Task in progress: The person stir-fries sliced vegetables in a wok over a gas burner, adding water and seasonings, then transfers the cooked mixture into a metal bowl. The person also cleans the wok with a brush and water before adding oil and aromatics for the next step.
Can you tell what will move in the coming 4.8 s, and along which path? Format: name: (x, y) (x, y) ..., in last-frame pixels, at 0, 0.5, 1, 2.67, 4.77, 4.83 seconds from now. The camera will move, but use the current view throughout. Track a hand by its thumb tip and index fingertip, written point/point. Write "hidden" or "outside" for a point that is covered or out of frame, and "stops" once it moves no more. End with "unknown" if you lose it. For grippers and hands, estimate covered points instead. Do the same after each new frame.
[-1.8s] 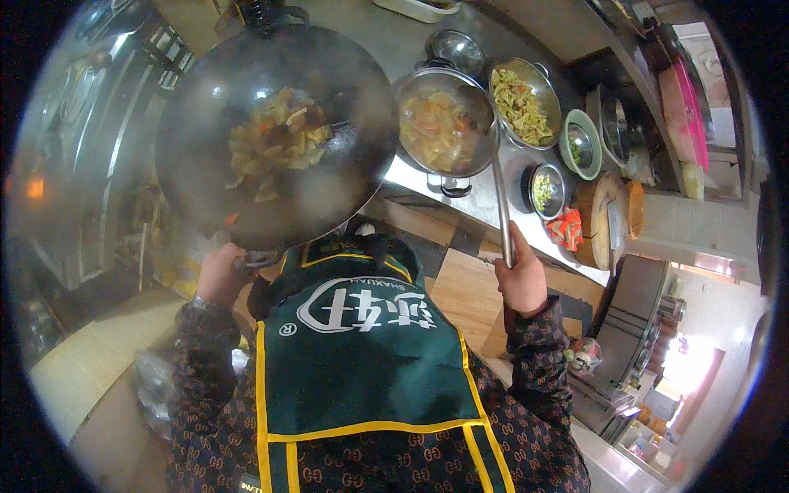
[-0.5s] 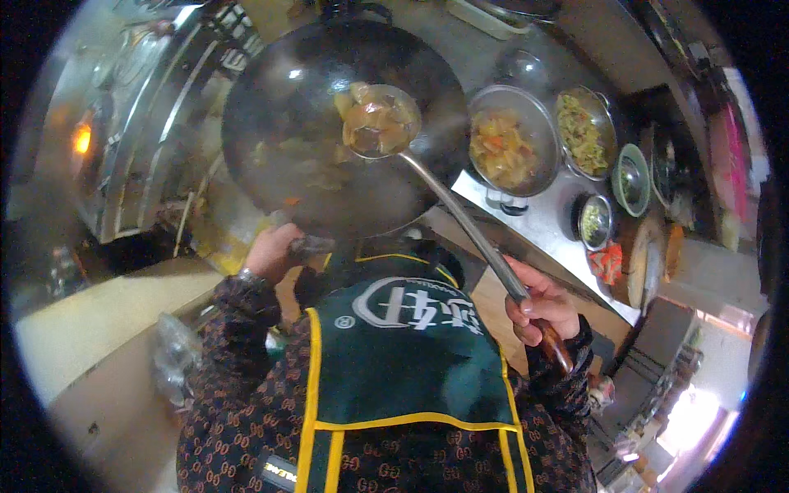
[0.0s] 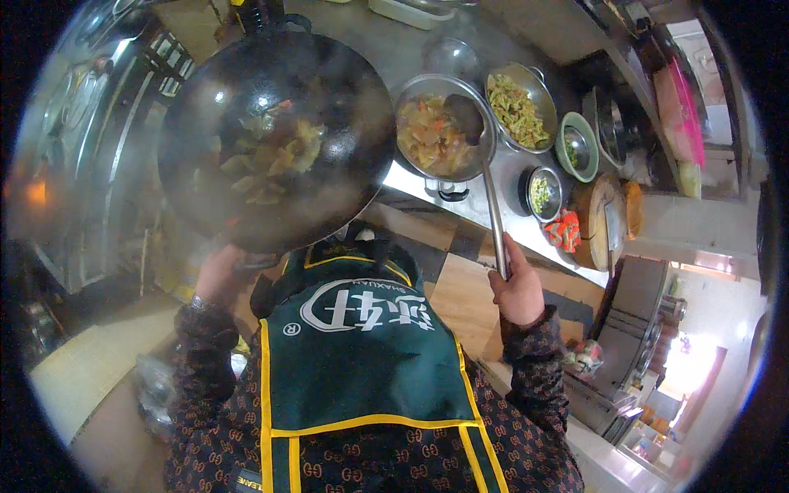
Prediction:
large black wok: (277, 141) (286, 144) (287, 141) (265, 153) (312, 149) (310, 151)
long-handled metal ladle: (488, 185) (380, 157) (349, 231) (300, 174) (362, 133) (366, 133)
small dark grey rag: (253, 259) (264, 257) (267, 257) (244, 248) (294, 262) (293, 264)
left hand: (255, 273)/(247, 262) (269, 273)/(261, 260) (261, 265)/(263, 260) (266, 258)/(265, 254) (308, 273)/(295, 258) (309, 274)/(295, 258)
right hand: (496, 275)/(508, 233) (424, 241)/(417, 193) (442, 291)/(410, 256) (396, 256)/(377, 220) (465, 182)/(438, 161) (469, 176)/(441, 157)

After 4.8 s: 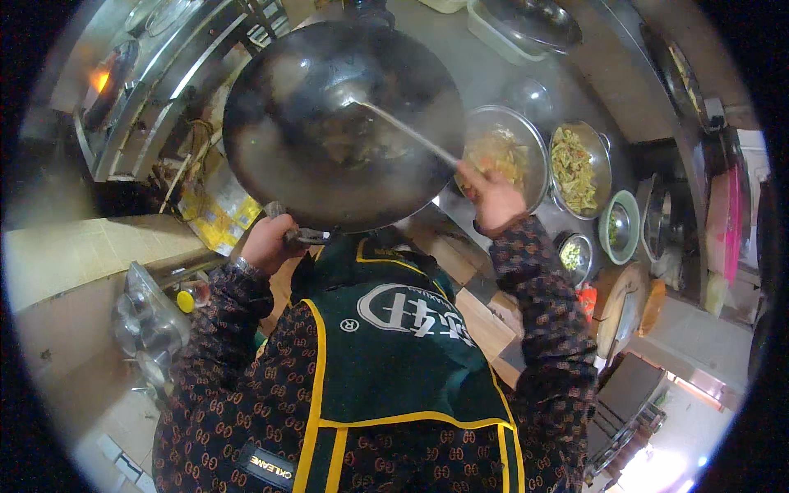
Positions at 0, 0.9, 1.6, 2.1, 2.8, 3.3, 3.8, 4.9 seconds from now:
long-handled metal ladle: (402, 127) (441, 139) (541, 185) (406, 119) (553, 191) (396, 158) (545, 201) (418, 213)
small dark grey rag: (291, 230) (290, 233) (284, 235) (276, 227) (275, 227) (278, 227) stops
left hand: (303, 245)/(295, 225) (298, 254)/(290, 237) (289, 252)/(284, 235) (276, 232)/(275, 226) (280, 239)/(273, 225) (279, 228)/(279, 229) (270, 216)/(275, 207) (287, 243)/(281, 226)
right hand: (490, 198)/(467, 171) (525, 236)/(511, 199) (624, 269)/(610, 239) (502, 205)/(482, 173) (624, 280)/(612, 251) (481, 228)/(462, 198) (605, 282)/(599, 254) (493, 309)/(474, 273)

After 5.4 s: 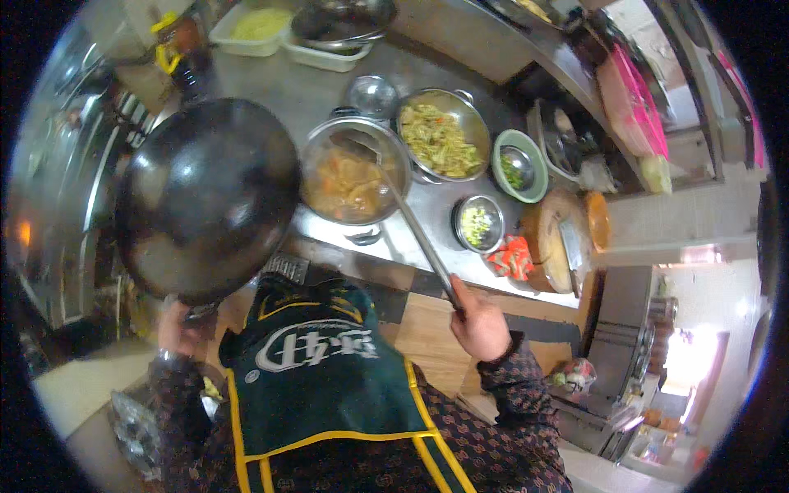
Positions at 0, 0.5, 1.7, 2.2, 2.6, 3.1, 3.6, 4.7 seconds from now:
large black wok: (207, 200) (158, 227) hidden hidden hidden hidden hidden hidden
long-handled metal ladle: (404, 212) (201, 217) hidden hidden hidden hidden hidden hidden
small dark grey rag: (197, 312) (133, 335) hidden hidden (20, 254) hidden hidden hidden
left hand: (181, 301)/(192, 298) (115, 315)/(127, 310) unknown
right hand: (457, 315)/(454, 275) (303, 309)/(275, 264) unknown

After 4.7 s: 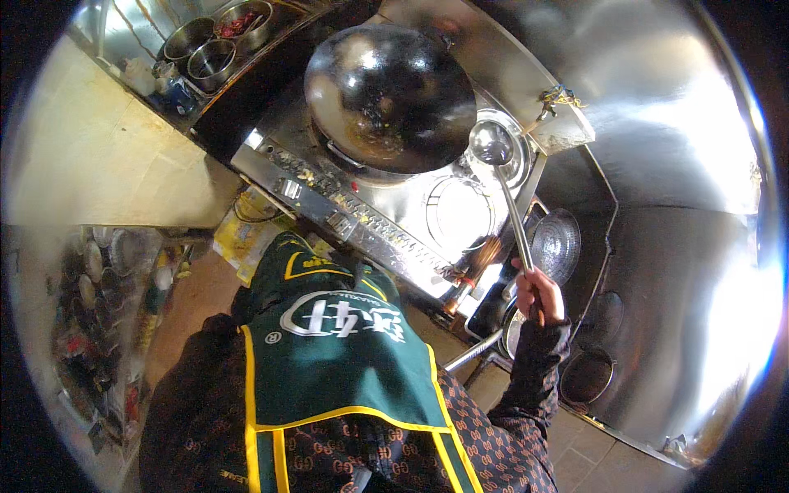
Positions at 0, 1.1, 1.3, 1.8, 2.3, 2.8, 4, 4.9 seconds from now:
long-handled metal ladle: (512, 210) (441, 245) stops
bamboo wok brush: (472, 274) (476, 261) (481, 269) (501, 131) (422, 110) (380, 106) (386, 124) (376, 96)
left hand: (253, 296)/(250, 303) (235, 296)/(233, 301) (240, 310)/(239, 315) (302, 371)/(302, 378) (298, 356)/(299, 363) (247, 348)/(249, 355) (236, 328)/(238, 333) (244, 327)/(247, 330)
right hand: (529, 269)/(516, 263) (446, 286)/(460, 288) (443, 305)/(450, 302) (510, 185)/(515, 176) (431, 130)/(431, 115) (383, 126)/(390, 113) (408, 147)/(403, 120) (391, 123)/(388, 101)

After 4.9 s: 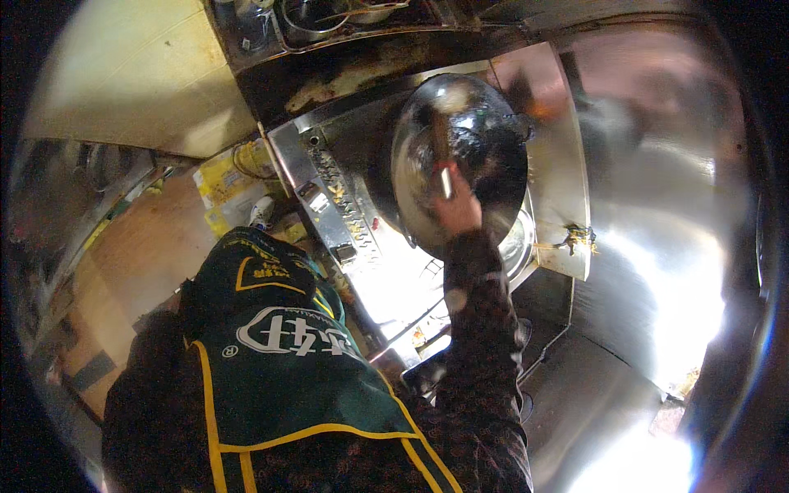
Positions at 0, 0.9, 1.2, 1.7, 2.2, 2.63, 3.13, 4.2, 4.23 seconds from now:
bamboo wok brush: (443, 154) (470, 136) (485, 207) (494, 180) (492, 175) (495, 192) (493, 176) (458, 267) (457, 268)
small dark grey rag: hidden hidden hidden hidden hidden hidden (179, 230) (360, 191) (358, 187)
left hand: (195, 288)/(195, 291) (208, 295)/(210, 296) (210, 297)/(211, 297) (208, 296)/(207, 294) (206, 290)/(205, 286) (196, 288)/(197, 282) (183, 230)/(184, 222) (373, 189)/(369, 193) (369, 186)/(365, 190)
right hand: (446, 197)/(454, 172) (472, 181)/(480, 158) (493, 227)/(493, 204) (487, 210)/(489, 190) (484, 214)/(490, 193) (484, 228)/(487, 199) (486, 214)/(490, 194) (414, 314)/(450, 290) (410, 318)/(445, 292)

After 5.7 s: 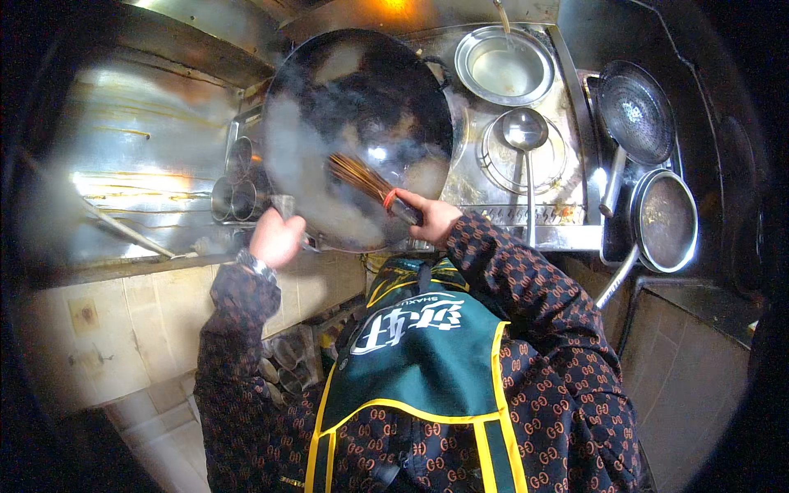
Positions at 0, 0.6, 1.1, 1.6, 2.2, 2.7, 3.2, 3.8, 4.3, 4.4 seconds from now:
large black wok: (357, 139) (358, 149) (363, 134) (361, 111) (372, 85) (356, 108) (361, 179) (379, 144) (342, 145) (344, 136)
long-handled metal ladle: (530, 191) (530, 191) (530, 191) (500, 179) (497, 173) (431, 204) (427, 193) (405, 186) (577, 266) (576, 280)
bamboo wok brush: (372, 186) (572, 162) (556, 197) stops
small dark grey rag: (285, 207) (329, 224) (330, 201) (343, 185) (355, 158) hidden hidden (283, 126) (265, 188) (272, 190)
left hand: (298, 220)/(303, 220) (332, 222)/(336, 226) (341, 202)/(345, 207) (341, 170)/(349, 173) (351, 143)/(360, 153) (338, 148)/(340, 162) (304, 219)/(287, 226) (292, 145)/(281, 152) (265, 180)/(269, 191) (277, 184)/(282, 193)
right hand: (414, 231)/(400, 192) (557, 207)/(573, 180) (543, 256)/(552, 249) (487, 221)/(479, 225) (473, 267)/(484, 258) (439, 277)/(440, 247) (443, 282)/(442, 250) (444, 278)/(435, 245) (565, 408)/(576, 397) (527, 389)/(536, 385)

